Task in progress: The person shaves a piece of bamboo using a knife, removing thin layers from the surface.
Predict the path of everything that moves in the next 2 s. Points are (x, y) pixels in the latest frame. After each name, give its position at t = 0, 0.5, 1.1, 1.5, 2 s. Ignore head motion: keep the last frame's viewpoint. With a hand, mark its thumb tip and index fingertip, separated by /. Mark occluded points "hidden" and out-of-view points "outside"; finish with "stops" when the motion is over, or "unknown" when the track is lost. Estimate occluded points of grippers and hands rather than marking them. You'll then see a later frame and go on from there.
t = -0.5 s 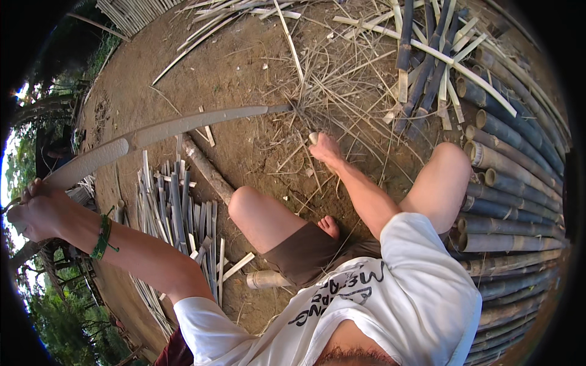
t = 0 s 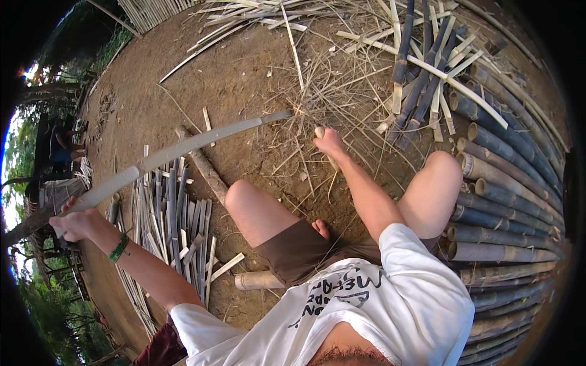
long flat bamboo strip: (167, 154) (180, 178) (168, 169) (170, 165) (175, 168)
long knife with wooden handle: (312, 125) (303, 134) (269, 136) (308, 123) (270, 137)
left hand: (53, 221)/(63, 216) (90, 256)/(100, 245) (69, 250)/(78, 230) (71, 241)/(82, 228) (79, 230)/(88, 234)
right hand: (316, 140)/(322, 137) (302, 155)/(309, 152) (287, 149)/(294, 155) (307, 122)/(313, 136) (278, 158)/(288, 163)

